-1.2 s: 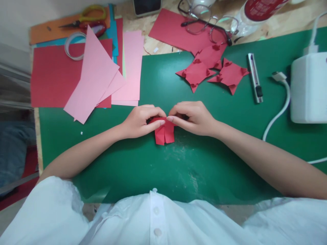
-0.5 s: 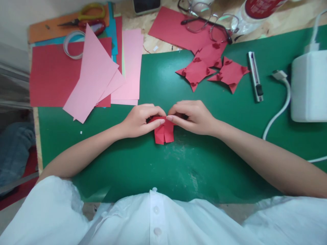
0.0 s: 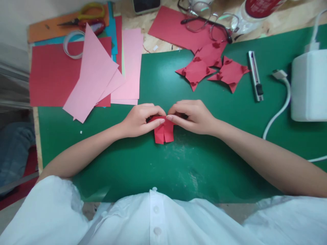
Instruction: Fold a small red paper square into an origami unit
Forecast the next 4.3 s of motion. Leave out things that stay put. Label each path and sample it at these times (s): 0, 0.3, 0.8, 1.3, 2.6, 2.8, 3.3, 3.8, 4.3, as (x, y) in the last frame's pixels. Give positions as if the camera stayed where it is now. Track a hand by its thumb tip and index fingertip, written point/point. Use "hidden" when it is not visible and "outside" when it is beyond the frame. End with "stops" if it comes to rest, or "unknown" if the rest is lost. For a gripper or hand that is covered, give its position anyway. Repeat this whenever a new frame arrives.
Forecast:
right hand: (165, 116)/(170, 119) (165, 116)/(169, 119) (165, 116)/(170, 119) (166, 116)/(170, 120) (165, 117)/(169, 120) (165, 117)/(169, 120) (166, 117)/(169, 120) (165, 116)/(169, 120) (164, 122)/(178, 122)

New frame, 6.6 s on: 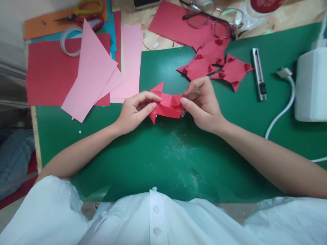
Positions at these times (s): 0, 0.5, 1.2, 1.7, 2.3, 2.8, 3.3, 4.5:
partly folded red origami paper: (167, 105) (165, 105) (166, 105) (165, 107) (166, 109) (165, 109) (165, 111) (166, 115)
left hand: (160, 103)/(160, 102) (159, 104)/(162, 102) (159, 105)/(163, 103) (160, 106)/(163, 105) (161, 109)/(163, 108) (161, 109)/(163, 110) (161, 111)/(164, 112) (160, 115)/(165, 116)
right hand: (178, 100)/(186, 95) (174, 104)/(176, 102) unknown

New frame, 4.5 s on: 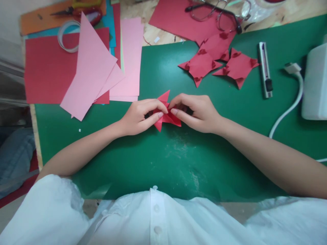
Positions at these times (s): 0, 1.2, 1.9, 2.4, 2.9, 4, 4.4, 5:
partly folded red origami paper: (167, 113) (167, 113) (166, 103) (165, 101) (165, 101) (163, 106) (164, 112) (168, 115)
left hand: (161, 113)/(166, 114) (160, 113)/(166, 114) (160, 107)/(168, 97) (162, 106)/(168, 93) (163, 106)/(168, 93) (165, 121)/(172, 95) (165, 121)/(172, 104) (168, 120)/(169, 107)
right hand: (172, 109)/(169, 112) (172, 107)/(166, 109) (172, 113)/(168, 93) (172, 109)/(172, 85) (178, 107)/(171, 95) (169, 111)/(169, 98) (167, 115)/(174, 109) (176, 116)/(175, 110)

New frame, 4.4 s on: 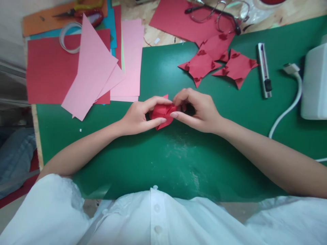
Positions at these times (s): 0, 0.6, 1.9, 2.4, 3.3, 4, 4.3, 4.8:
partly folded red origami paper: (164, 112) (168, 115) (166, 114) (168, 114) stops
left hand: (165, 121)/(172, 104) (169, 119)/(169, 107) (165, 111)/(163, 107) (164, 113)/(164, 111) (164, 117)/(166, 114) (162, 116)/(166, 113) (161, 115)/(167, 116) (161, 114)/(170, 114)
right hand: (168, 115)/(174, 109) (176, 116)/(175, 110) (169, 124)/(172, 112) (172, 110)/(174, 110) (171, 106)/(172, 111) (170, 109)/(172, 110) (171, 108)/(173, 110) (176, 117)/(171, 109)

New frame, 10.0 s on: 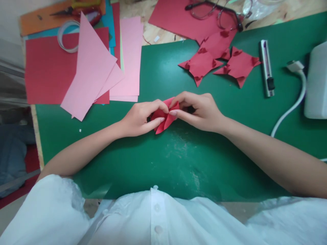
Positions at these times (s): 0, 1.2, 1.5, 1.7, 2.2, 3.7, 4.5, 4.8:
right hand: (167, 113)/(169, 109) (169, 112)/(181, 114) (169, 112)/(180, 114) (169, 112)/(180, 114) (169, 110)/(177, 115) (169, 112)/(174, 115) stops

